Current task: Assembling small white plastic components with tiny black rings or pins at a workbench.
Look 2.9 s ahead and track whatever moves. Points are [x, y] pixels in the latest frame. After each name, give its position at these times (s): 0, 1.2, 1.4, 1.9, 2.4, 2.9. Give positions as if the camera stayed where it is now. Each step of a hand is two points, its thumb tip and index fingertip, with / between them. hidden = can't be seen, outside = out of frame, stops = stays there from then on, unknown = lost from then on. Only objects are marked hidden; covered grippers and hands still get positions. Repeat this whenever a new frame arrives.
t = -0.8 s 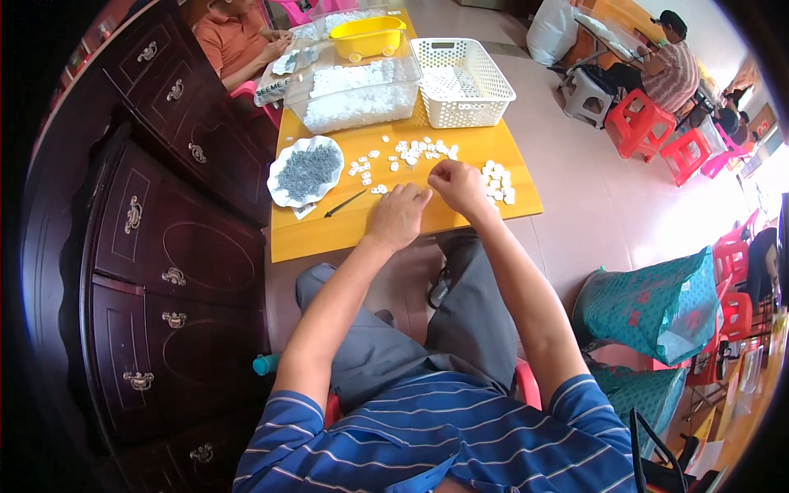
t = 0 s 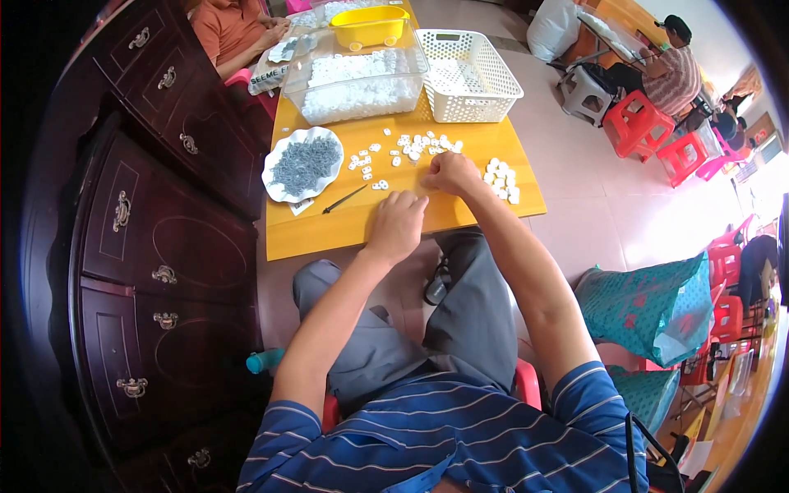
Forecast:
small white plastic piece: hidden hidden [444, 168] [458, 175] [449, 204] [439, 237]
left hand: [420, 214]/[426, 200] [404, 240]/[409, 226] [403, 241]/[408, 226] [404, 239]/[409, 225] [402, 240]/[406, 232] [410, 245]/[413, 235]
right hand: [425, 183]/[434, 177] [444, 163]/[442, 156] [446, 171]/[447, 170] [451, 177]/[454, 174] [446, 180]/[449, 180] [443, 241]/[442, 238]

